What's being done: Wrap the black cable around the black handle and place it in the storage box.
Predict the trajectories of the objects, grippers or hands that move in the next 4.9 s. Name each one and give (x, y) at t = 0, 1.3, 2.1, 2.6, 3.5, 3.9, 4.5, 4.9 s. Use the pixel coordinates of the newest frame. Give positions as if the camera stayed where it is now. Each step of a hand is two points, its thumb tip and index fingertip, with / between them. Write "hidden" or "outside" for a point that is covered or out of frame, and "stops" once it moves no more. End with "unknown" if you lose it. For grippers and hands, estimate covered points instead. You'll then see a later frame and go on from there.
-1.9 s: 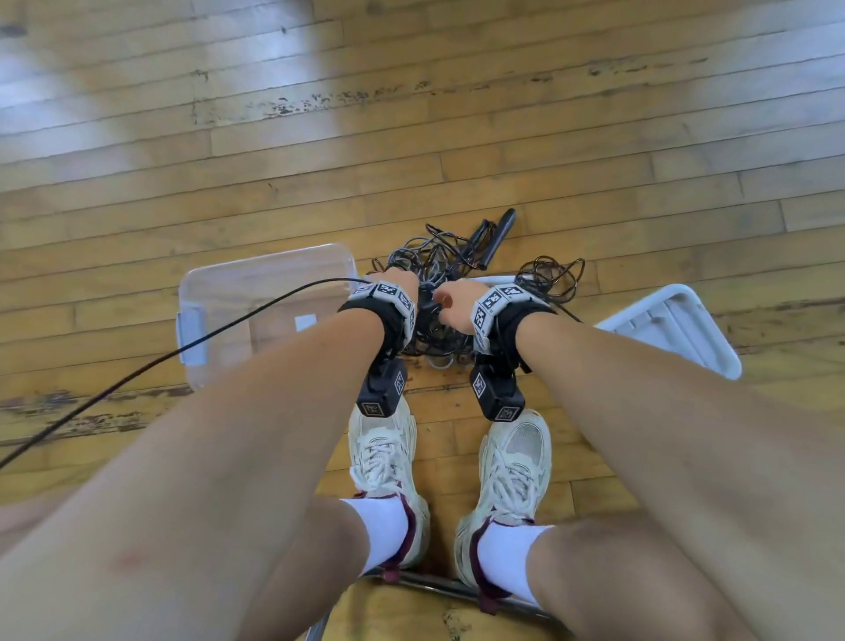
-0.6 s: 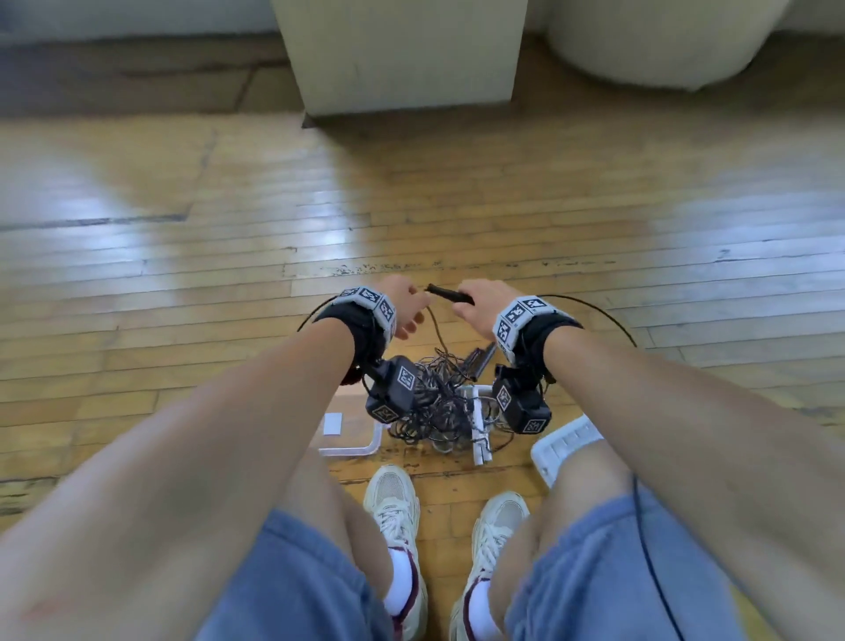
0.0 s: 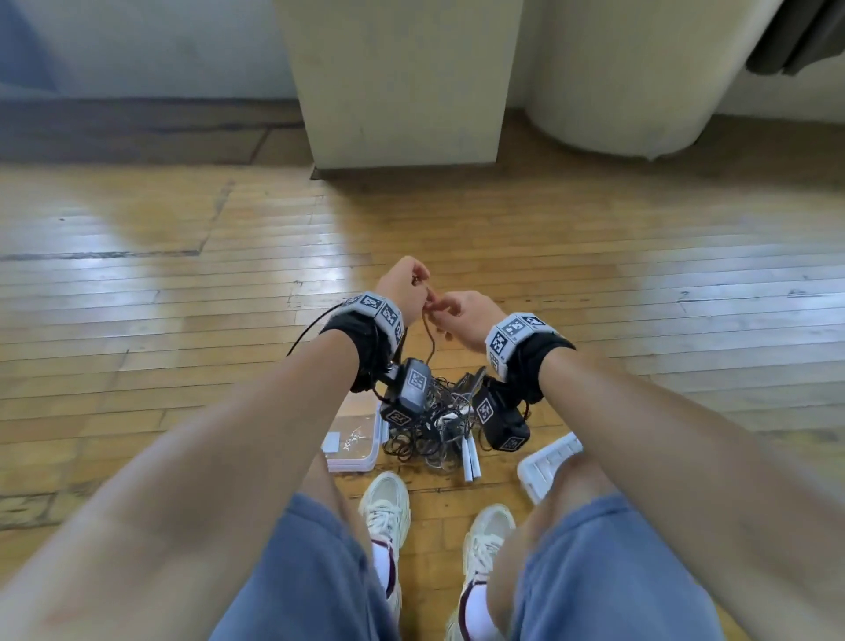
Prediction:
jump rope with black handles and dark cable: (428, 307) (430, 339) (433, 348) (418, 337) (415, 314) (395, 325) (401, 316) (388, 311)
left hand: (418, 284)/(428, 278) (458, 339)/(455, 338) (461, 323)/(457, 332) (434, 300)/(435, 311) (432, 312)/(429, 298) (423, 299)/(414, 314) (386, 277)/(391, 283) (370, 274)/(370, 278)
right hand: (429, 313)/(429, 316) (466, 269)/(454, 288) (467, 275)/(456, 282) (442, 314)/(437, 314) (426, 270)/(424, 287) (479, 275)/(476, 291) (436, 267)/(413, 295) (394, 307)/(388, 314)

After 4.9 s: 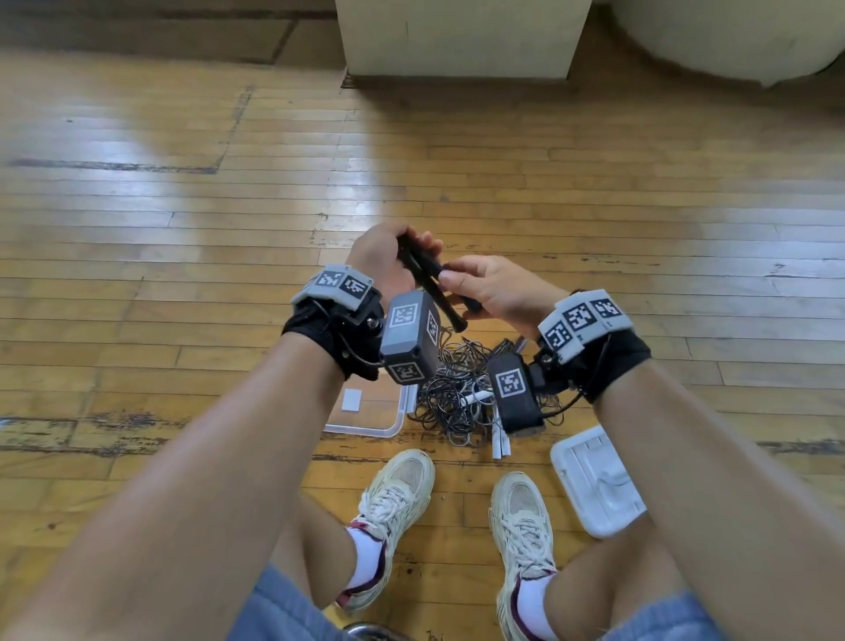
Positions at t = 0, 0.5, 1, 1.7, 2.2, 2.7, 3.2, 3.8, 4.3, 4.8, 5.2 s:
jump rope with black handles and dark cable: (433, 282) (428, 292) (432, 279) (408, 264) (417, 242) (416, 256) (453, 273) (438, 291) (446, 288) (438, 290) (439, 291)
left hand: (412, 228)/(413, 235) (467, 265)/(466, 277) (463, 273)/(451, 283) (451, 237)/(438, 244) (438, 235)/(427, 251) (408, 219)/(418, 231) (456, 254)/(444, 231) (440, 295)/(427, 290) (480, 300)/(437, 297) (457, 300)/(432, 297) (457, 307)/(445, 301)
right hand: (441, 277)/(432, 285) (472, 284)/(479, 236) (482, 240)/(485, 257) (468, 250)/(458, 273) (491, 233)/(477, 256) (411, 272)/(413, 285) (475, 297)/(469, 293) (452, 290)/(454, 284) (462, 280)/(464, 279) (480, 278)/(482, 294) (481, 274)/(477, 290)

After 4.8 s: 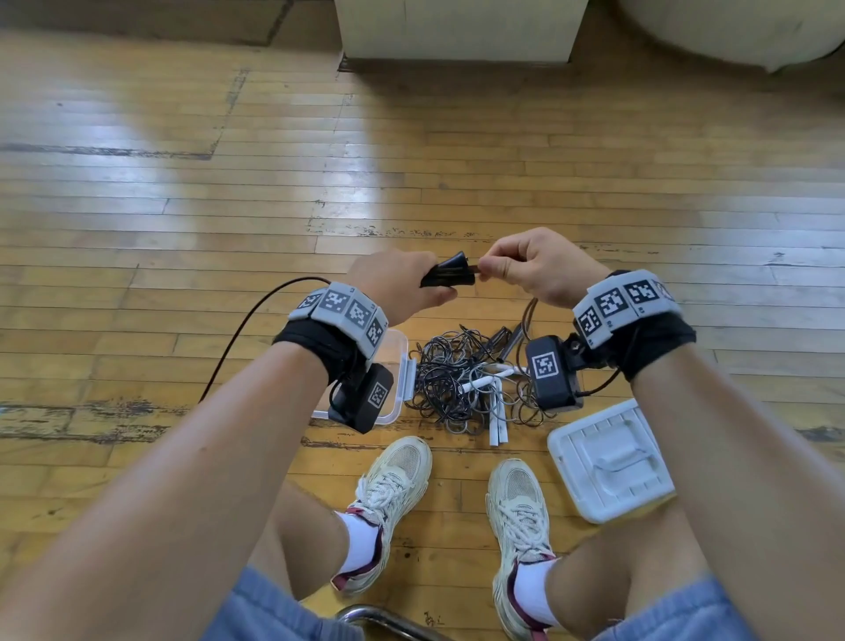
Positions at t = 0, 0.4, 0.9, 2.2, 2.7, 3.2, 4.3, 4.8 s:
jump rope with black handles and dark cable: (436, 275) (436, 276) (452, 289) (428, 258) (476, 317) (467, 358) (451, 308) (436, 270)
left hand: (455, 286)/(430, 282) (454, 292)/(443, 286) (478, 308)/(461, 302) (440, 275)/(439, 271) (487, 336)/(474, 343) (458, 366)/(447, 362) (453, 324)/(442, 333) (446, 290)/(444, 291)
right hand: (478, 263)/(480, 279) (479, 259)/(475, 275) (483, 267)/(478, 290) (465, 263)/(455, 276) (481, 315)/(469, 314) (473, 324)/(466, 325) (466, 279)/(467, 306) (463, 261)/(451, 280)

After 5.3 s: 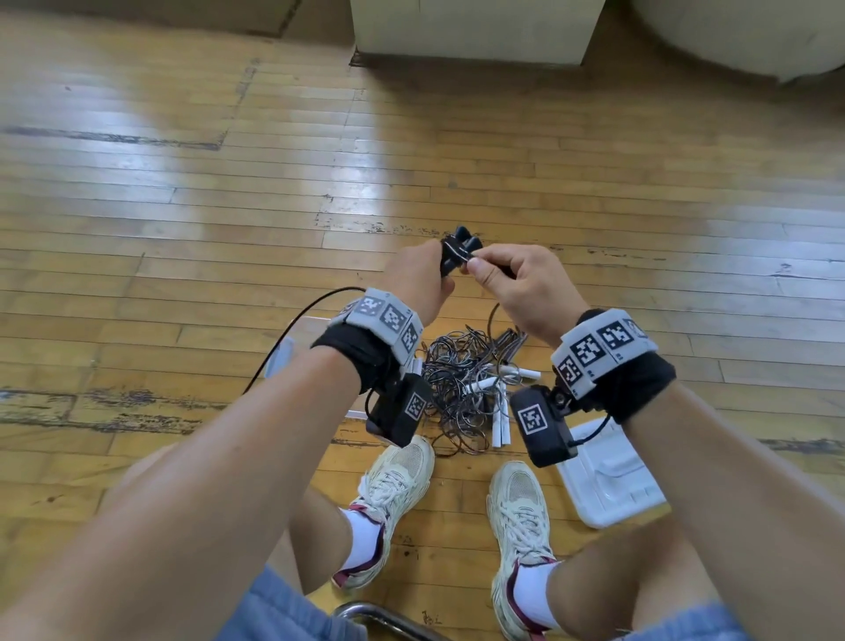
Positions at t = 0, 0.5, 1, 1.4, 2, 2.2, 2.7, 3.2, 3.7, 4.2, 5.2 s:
jump rope with black handles and dark cable: (450, 259) (449, 255) (469, 264) (479, 249) (479, 244) (479, 245) (478, 245) (466, 239) (465, 232) (478, 224) (456, 228)
left hand: (444, 273)/(442, 260) (460, 275)/(454, 273) (486, 272)/(493, 278) (478, 270)/(466, 248) (485, 255)/(477, 232) (484, 253)/(470, 237) (484, 254)/(471, 243) (466, 248)/(456, 241) (461, 241)/(449, 236) (476, 227)/(472, 232) (450, 233)/(459, 218)
right hand: (471, 262)/(458, 270) (469, 274)/(453, 286) (492, 258)/(482, 215) (497, 240)/(503, 216) (499, 234)/(496, 222) (496, 237)/(498, 224) (496, 242)/(503, 226) (490, 240)/(476, 259) (478, 246)/(471, 264) (497, 228)/(496, 242) (484, 246)/(487, 242)

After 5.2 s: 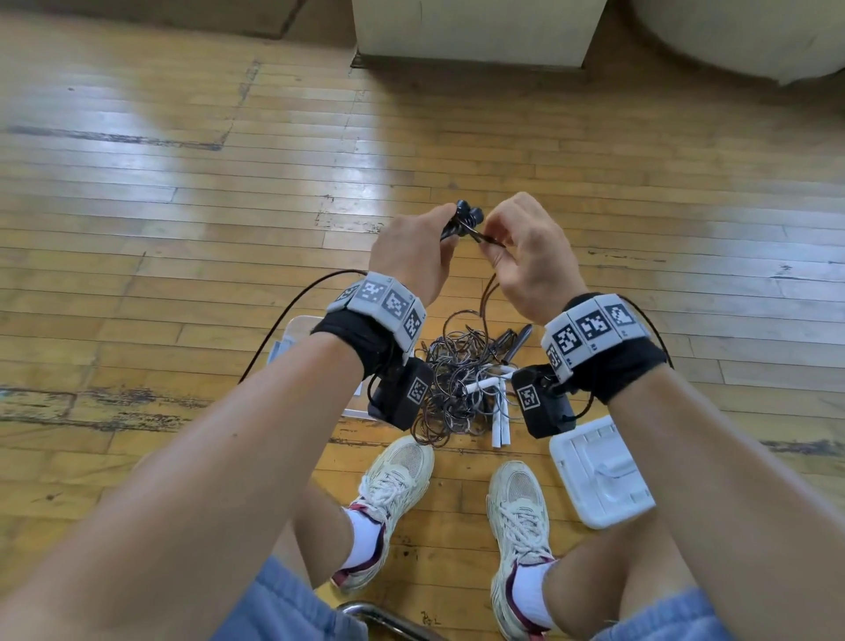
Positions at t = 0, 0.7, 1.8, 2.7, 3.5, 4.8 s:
jump rope with black handles and dark cable: (457, 226) (472, 228) (487, 229) (478, 214) (489, 220) (494, 216)
left hand: (450, 231)/(460, 216) (469, 240)/(483, 193) (480, 219)/(478, 240) (475, 218)/(466, 244) (493, 234)/(479, 216) (483, 202)/(492, 235)
right hand: (484, 244)/(487, 240) (480, 251)/(463, 268) (506, 222)/(509, 205) (497, 222)/(497, 234) (507, 203)/(515, 221) (513, 204)/(521, 204)

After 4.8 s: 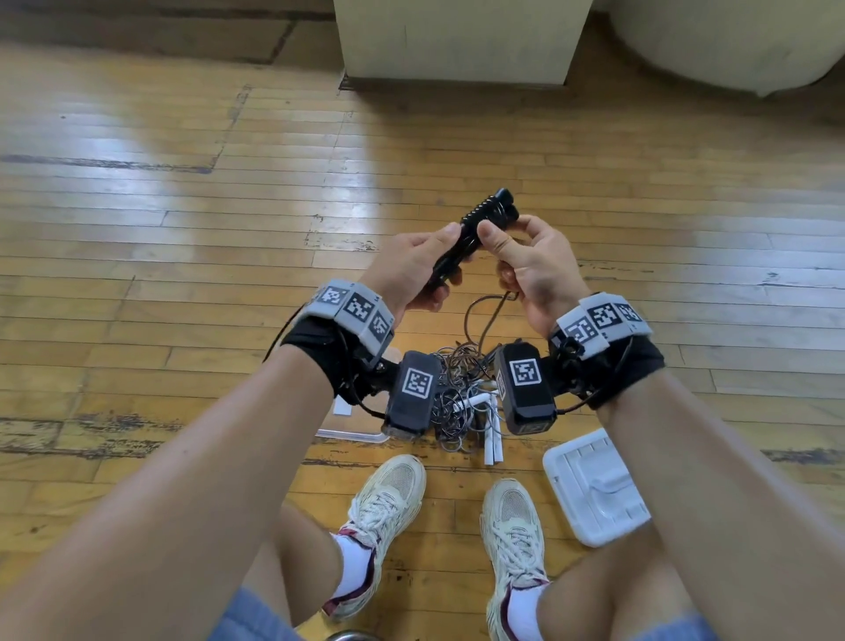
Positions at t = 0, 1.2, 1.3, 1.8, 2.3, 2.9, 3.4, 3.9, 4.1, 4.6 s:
jump rope with black handles and dark cable: (469, 239) (467, 234) (471, 237) (467, 243) (453, 230) (466, 233) (462, 237) (446, 227) (452, 230) (467, 228)
left hand: (456, 227)/(467, 258) (448, 222)/(470, 264) (452, 226)/(469, 263) (468, 256)/(444, 255) (446, 234)/(434, 266) (448, 218)/(471, 262) (463, 254)/(438, 250) (446, 233)/(422, 240) (446, 227)/(433, 262) (448, 218)/(468, 256)
right hand: (486, 227)/(495, 227) (478, 225)/(485, 225) (481, 227)/(492, 230) (477, 230)/(494, 241) (469, 240)/(458, 268) (479, 230)/(477, 225) (470, 218)/(487, 231) (463, 240)/(452, 256) (463, 240)/(459, 267) (476, 216)/(483, 223)

